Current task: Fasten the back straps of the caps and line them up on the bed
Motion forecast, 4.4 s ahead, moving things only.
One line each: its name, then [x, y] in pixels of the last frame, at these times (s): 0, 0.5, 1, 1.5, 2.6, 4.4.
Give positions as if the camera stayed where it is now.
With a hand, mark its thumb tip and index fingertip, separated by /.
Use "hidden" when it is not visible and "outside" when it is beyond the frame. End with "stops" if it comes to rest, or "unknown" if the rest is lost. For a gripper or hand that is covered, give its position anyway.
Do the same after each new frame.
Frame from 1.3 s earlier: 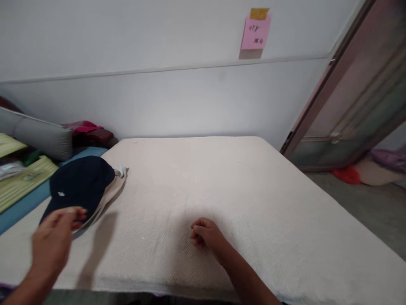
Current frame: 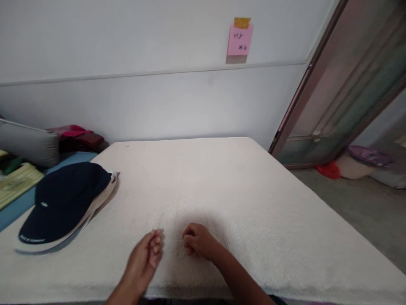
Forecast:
navy baseball cap: [65, 198] [65, 198] [65, 198] [65, 198] [65, 198] [97, 180]
left hand: [158, 233]/[157, 234] [187, 217]/[194, 229] [173, 200]/[197, 226] [159, 194]/[189, 219] [156, 200]/[167, 225] [97, 201]/[81, 212]
right hand: [188, 240]/[185, 240] [202, 217]/[203, 229] [265, 190]/[233, 212] [266, 181]/[227, 206] [219, 188]/[208, 210] [194, 223]/[195, 228]

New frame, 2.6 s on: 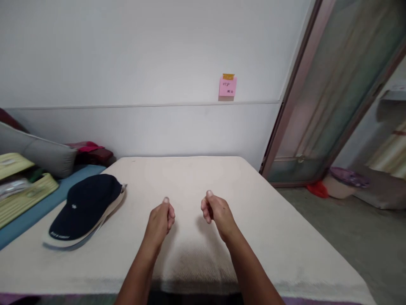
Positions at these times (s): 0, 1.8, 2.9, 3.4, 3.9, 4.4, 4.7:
navy baseball cap: [86, 203] [118, 188] [188, 236] [188, 258] [192, 271] [195, 277] [195, 276]
left hand: [168, 199]/[174, 216] [119, 204]/[108, 211] [164, 220]/[174, 216] [174, 246]/[178, 238] [191, 245]/[197, 239] [191, 255]/[200, 243] [190, 241]/[196, 240]
right hand: [208, 192]/[202, 208] [191, 228]/[193, 232] [208, 219]/[202, 212] [212, 232]/[201, 230] [203, 223]/[198, 235] [197, 231]/[200, 240] [194, 229]/[198, 239]

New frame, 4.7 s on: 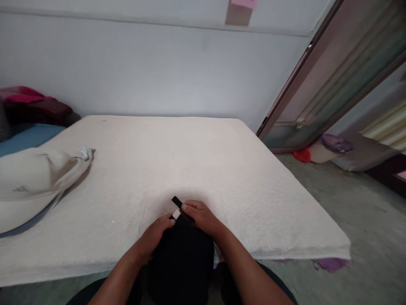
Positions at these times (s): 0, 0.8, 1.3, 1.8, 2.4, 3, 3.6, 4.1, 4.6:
navy baseball cap: [181, 261] [182, 262] [182, 263] [183, 266] [182, 269] [182, 270] [183, 271] [184, 271] [186, 274]
left hand: [175, 220]/[183, 218] [179, 215]/[184, 216] [178, 215]/[186, 214] [179, 218]/[183, 224] [183, 224]/[186, 227] [187, 232]/[191, 227] [185, 232]/[186, 227] [178, 240]/[190, 231] [188, 226]/[194, 240]
right hand: [181, 206]/[186, 217] [194, 205]/[197, 212] [189, 215]/[192, 221] [191, 220]/[192, 225] [192, 222]/[187, 221] [189, 226]/[185, 221] [191, 228]/[186, 223] [191, 234]/[188, 228] [188, 234]/[188, 231]

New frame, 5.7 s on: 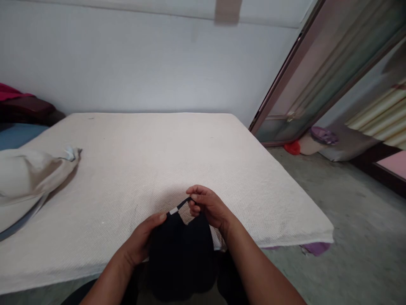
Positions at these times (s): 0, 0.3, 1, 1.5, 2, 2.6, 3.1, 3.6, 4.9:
navy baseball cap: [181, 252] [175, 241] [178, 208] [154, 190] [192, 152] [231, 137] stops
beige baseball cap: [23, 182] [23, 182] [23, 182] [23, 182] [23, 182] [23, 182] [23, 182] [23, 182] outside
left hand: [168, 216]/[180, 216] [155, 205]/[163, 204] [153, 197]/[165, 190] [127, 185]/[138, 175] [148, 183]/[161, 183] [161, 188]/[167, 185] [155, 187]/[162, 187] [81, 206]/[77, 206] [19, 213]/[19, 218]
right hand: [192, 197]/[190, 192] [193, 192]/[190, 190] [204, 181]/[203, 175] [188, 200]/[185, 204] [217, 173]/[215, 171] [247, 145]/[245, 146] [252, 148]/[249, 147] unknown

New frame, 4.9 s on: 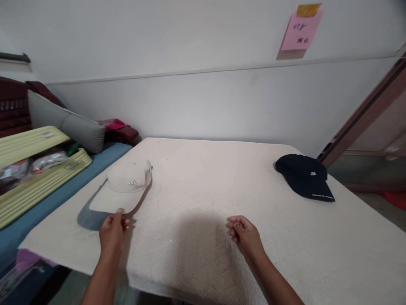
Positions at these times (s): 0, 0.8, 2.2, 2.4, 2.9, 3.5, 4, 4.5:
beige baseball cap: [123, 185] [223, 199] outside outside outside outside outside outside
left hand: [124, 211]/[123, 215] [213, 243]/[212, 241] [232, 281]/[236, 276] [237, 277]/[242, 265] [239, 249]/[241, 244] [240, 251]/[240, 247] [240, 252]/[240, 251] [241, 252]/[241, 257]
right hand: [232, 223]/[231, 220] [254, 212]/[238, 214] [275, 265]/[257, 258] [256, 238]/[248, 240] [251, 240]/[251, 245] [259, 245]/[265, 253] [258, 252]/[263, 257] [257, 252]/[263, 259]

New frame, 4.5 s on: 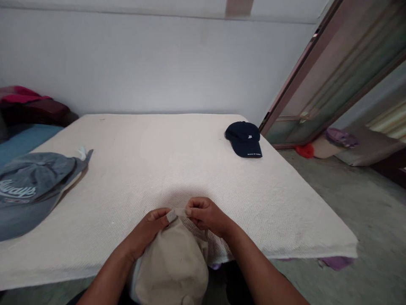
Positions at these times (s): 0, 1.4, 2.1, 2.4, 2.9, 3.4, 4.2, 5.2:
beige baseball cap: [171, 266] [172, 269] [173, 270] [175, 270] [174, 269] [174, 268] [176, 269] [179, 270]
left hand: [173, 215]/[175, 219] [175, 215]/[178, 225] [177, 220]/[180, 228] [178, 221]/[181, 230] [180, 224]/[186, 221] [174, 214]/[183, 220] [178, 228]/[183, 222] [182, 229]/[186, 222]
right hand: [186, 211]/[192, 215] [188, 217]/[192, 219] [187, 218]/[190, 219] [185, 220]/[189, 221] [185, 214]/[181, 212] [183, 214]/[179, 214] [190, 220]/[193, 222] [189, 223]/[185, 219]

